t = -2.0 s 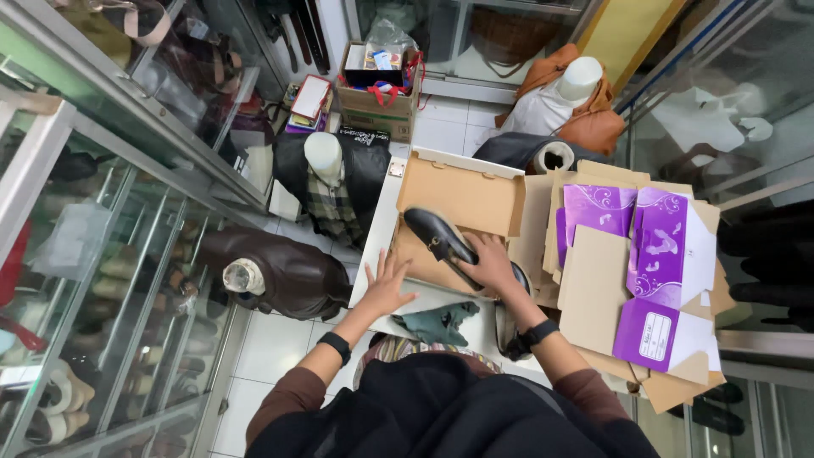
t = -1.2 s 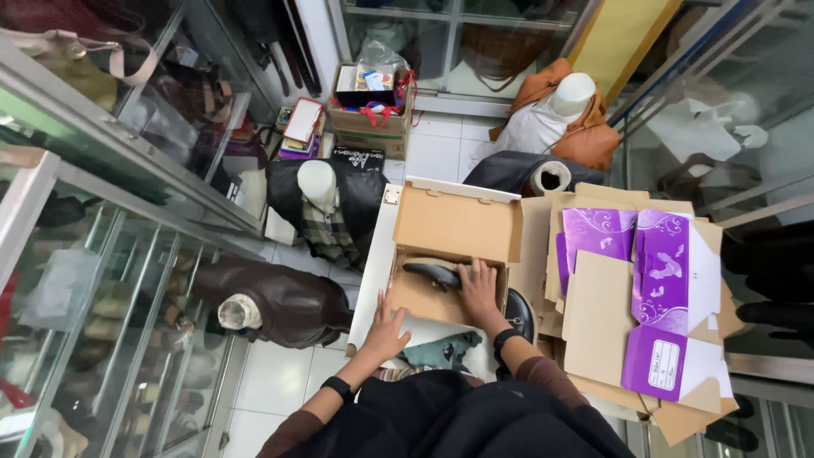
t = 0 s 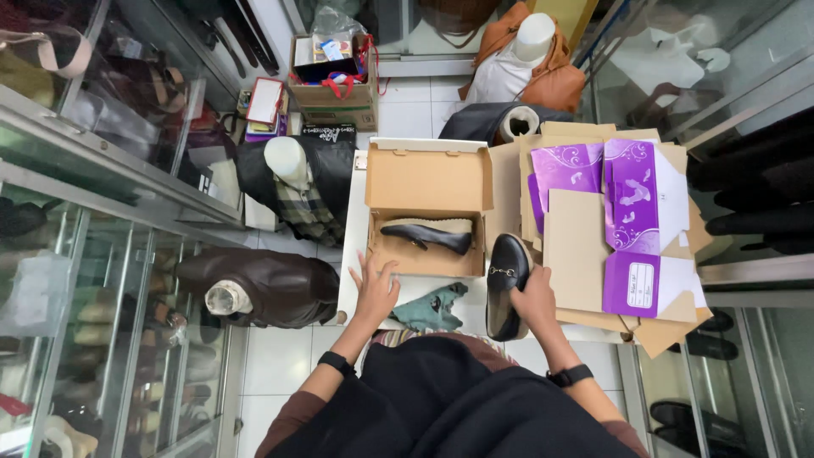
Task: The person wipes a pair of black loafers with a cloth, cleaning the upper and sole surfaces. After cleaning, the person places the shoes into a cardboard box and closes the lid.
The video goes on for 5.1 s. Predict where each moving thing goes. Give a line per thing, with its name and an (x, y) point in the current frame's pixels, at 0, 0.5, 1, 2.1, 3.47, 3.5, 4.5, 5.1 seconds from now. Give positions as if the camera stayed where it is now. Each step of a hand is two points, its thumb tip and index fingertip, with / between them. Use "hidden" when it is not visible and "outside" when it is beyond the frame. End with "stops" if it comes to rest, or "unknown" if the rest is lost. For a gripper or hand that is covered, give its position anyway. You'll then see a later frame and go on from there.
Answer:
black loafer with metal buckle: (507, 286) (432, 267) (378, 260) (434, 246) (435, 239) (441, 244) (414, 230) (410, 234)
green cloth: (431, 308) (431, 308) (424, 320) (539, 254) (455, 221) (461, 219) (450, 241) (451, 249)
left hand: (397, 280)/(395, 263) (420, 253)/(437, 243) (347, 237)/(399, 233) (394, 213)/(453, 213) (405, 212)/(445, 206) (412, 215)/(449, 210) (381, 204)/(426, 196) (374, 209)/(409, 193)
right hand: (515, 287)/(534, 269) (450, 273)/(458, 243) (440, 329)/(414, 312) (543, 252)/(551, 239) (468, 268)/(468, 222) (469, 264)/(470, 216) (462, 277)/(458, 232) (467, 276)/(455, 241)

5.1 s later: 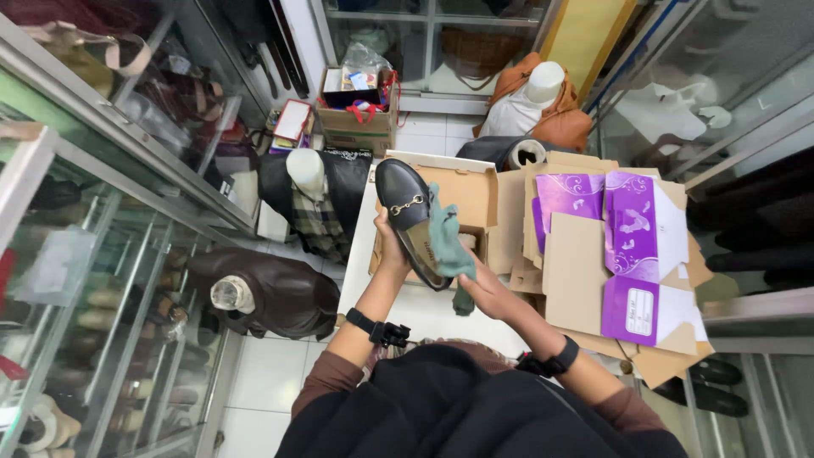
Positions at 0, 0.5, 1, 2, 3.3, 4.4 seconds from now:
black loafer with metal buckle: (412, 224) (424, 231) (452, 243) (409, 227) (435, 253) (418, 258)
green cloth: (449, 244) (457, 236) (482, 203) (510, 256) (479, 254) (487, 252)
left hand: (381, 207)/(415, 197) (397, 212)/(431, 207) (427, 219)/(461, 223) (376, 202)/(427, 199) (414, 219)/(461, 234) (402, 227)/(446, 244)
right hand: (462, 271)/(454, 241) (464, 259)/(456, 235) (485, 247)/(481, 209) (515, 229)/(507, 223) (479, 260)/(468, 241) (502, 241)/(510, 221)

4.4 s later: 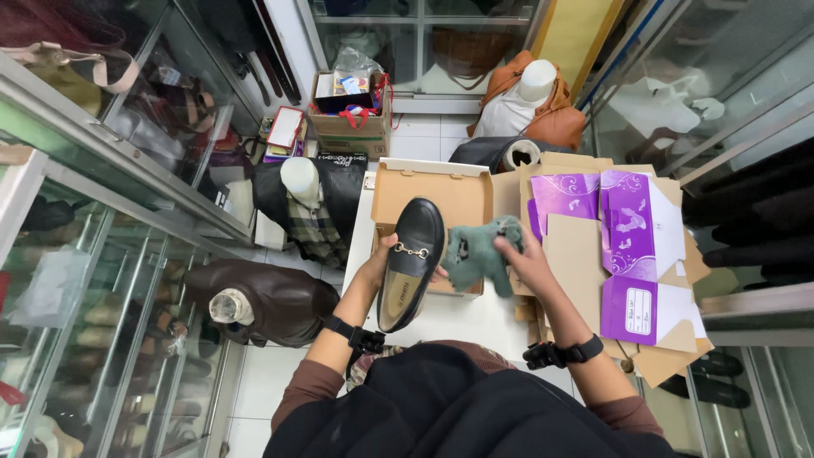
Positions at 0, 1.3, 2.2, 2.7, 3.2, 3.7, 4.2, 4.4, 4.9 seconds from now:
black loafer with metal buckle: (411, 263) (419, 232) (400, 220) (420, 242) (424, 247) (433, 252) (415, 230) (446, 253) (426, 236)
green cloth: (481, 254) (443, 234) (461, 270) (484, 255) (477, 256) (477, 268) (459, 251) (484, 239) (454, 258)
left hand: (394, 233)/(438, 249) (393, 208)/(431, 202) (364, 199)/(412, 192) (395, 212)/(432, 219) (403, 217)/(437, 224) (418, 219)/(447, 231) (389, 203)/(426, 204) (430, 226)/(449, 230) (405, 213)/(437, 214)
right hand: (495, 243)/(502, 222) (448, 271)/(444, 229) (473, 253)/(475, 238) (484, 235)/(487, 235) (484, 241)/(501, 242) (474, 260)/(471, 259) (454, 288)/(448, 260) (470, 257)/(475, 230) (455, 292)/(444, 264)

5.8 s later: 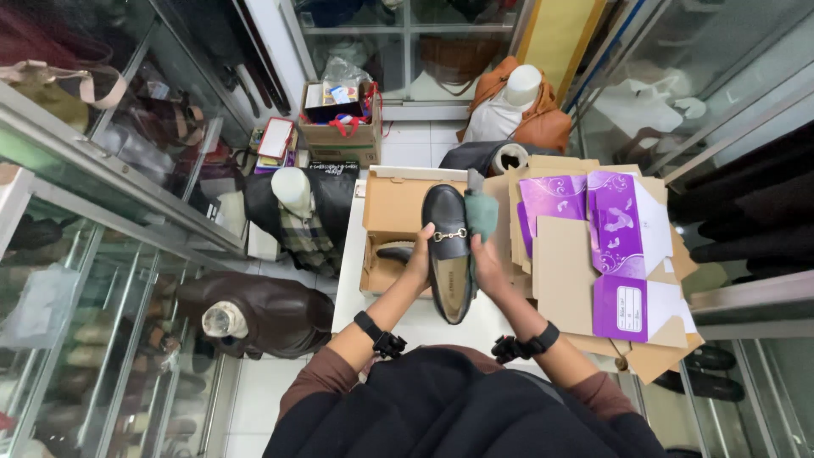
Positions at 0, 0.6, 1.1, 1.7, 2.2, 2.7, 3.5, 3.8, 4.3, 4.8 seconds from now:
black loafer with metal buckle: (448, 252) (420, 218) (417, 215) (420, 211) (415, 224) (459, 275) (448, 255) (463, 261) (469, 268) (462, 260)
green cloth: (481, 215) (461, 243) (487, 218) (449, 247) (496, 270) (475, 198) (461, 215) (496, 199) (509, 190) (477, 192)
left hand: (429, 224)/(456, 228) (385, 203)/(435, 195) (393, 205)/(380, 196) (407, 213)/(427, 208) (384, 213)/(419, 206) (448, 246)/(468, 245) (436, 231)/(442, 215) (454, 251)/(458, 219) (461, 260)/(465, 226) (459, 251)/(457, 217)
right hand: (476, 235)/(457, 226) (438, 276)/(452, 239) (463, 245)/(476, 214) (438, 274)/(435, 244) (503, 251)/(502, 248) (476, 226)/(489, 186) (459, 259)/(472, 207) (486, 222)/(488, 199) (513, 214)/(489, 196) (469, 221)/(486, 183)

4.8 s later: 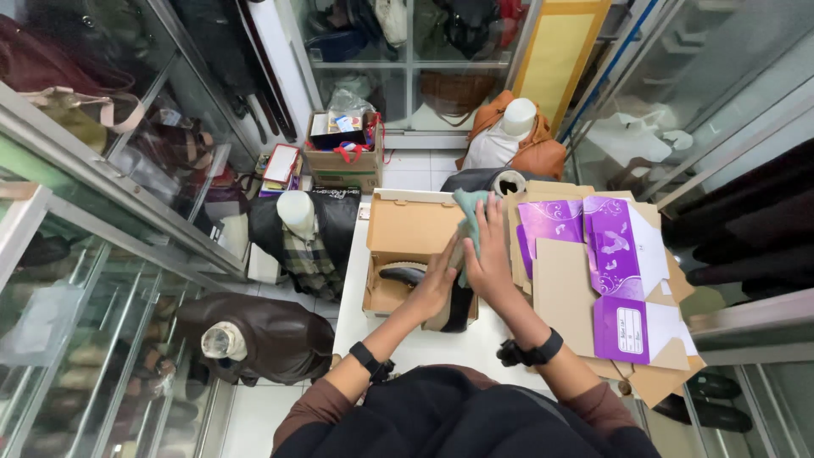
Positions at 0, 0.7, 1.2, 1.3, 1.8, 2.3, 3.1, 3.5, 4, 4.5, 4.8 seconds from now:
black loafer with metal buckle: (459, 277) (455, 285) (459, 280) (447, 269) (449, 270) (463, 295) (431, 259) (446, 269) (433, 254) (400, 241) (406, 246)
green cloth: (472, 211) (459, 228) (477, 218) (468, 235) (470, 234) (469, 229) (444, 243) (473, 246) (465, 262) (445, 298) (481, 268)
left hand: (457, 269)/(454, 236) (437, 262)/(456, 254) (440, 264)/(457, 257) (424, 255)/(451, 250) (427, 255)/(453, 250) (453, 290)/(464, 270) (421, 243)/(447, 238) (441, 253)/(453, 250) (425, 237)/(442, 239) (385, 228)/(407, 227) (387, 230)/(410, 229)
right hand: (465, 239)/(480, 202) (461, 254)/(475, 209) (471, 257)/(492, 210) (460, 284)/(465, 237) (461, 280)/(474, 231) (487, 234)/(473, 224) (447, 276)/(451, 234) (464, 261)/(469, 229) (455, 284)/(457, 248) (444, 312)/(442, 271) (500, 244)/(493, 245)

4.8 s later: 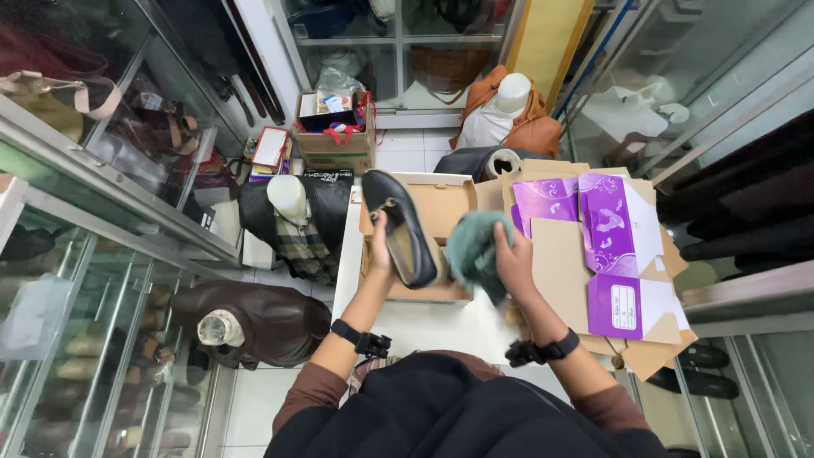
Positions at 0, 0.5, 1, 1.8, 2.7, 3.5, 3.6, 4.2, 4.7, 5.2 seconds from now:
black loafer with metal buckle: (401, 229) (409, 230) (458, 272) (417, 233) (434, 241) (450, 264) (442, 260) (438, 262) (410, 219) (429, 231)
green cloth: (477, 251) (435, 257) (467, 195) (445, 249) (449, 237) (449, 208) (445, 228) (438, 241) (442, 251) (448, 234)
left hand: (380, 213)/(404, 212) (395, 215)/(425, 221) (451, 258)/(461, 248) (401, 219)/(422, 218) (413, 228)/(412, 220) (434, 237)/(462, 245) (425, 237)/(448, 234) (421, 239)/(435, 229) (379, 212)/(399, 202) (402, 213)/(435, 210)
right hand: (496, 226)/(489, 226) (443, 290)/(447, 245) (479, 211)/(484, 179) (444, 272)/(445, 237) (433, 273)/(435, 241) (454, 240)/(453, 208) (441, 267)/(438, 233) (443, 268)/(431, 240) (430, 290)/(419, 264) (458, 248)/(456, 211)

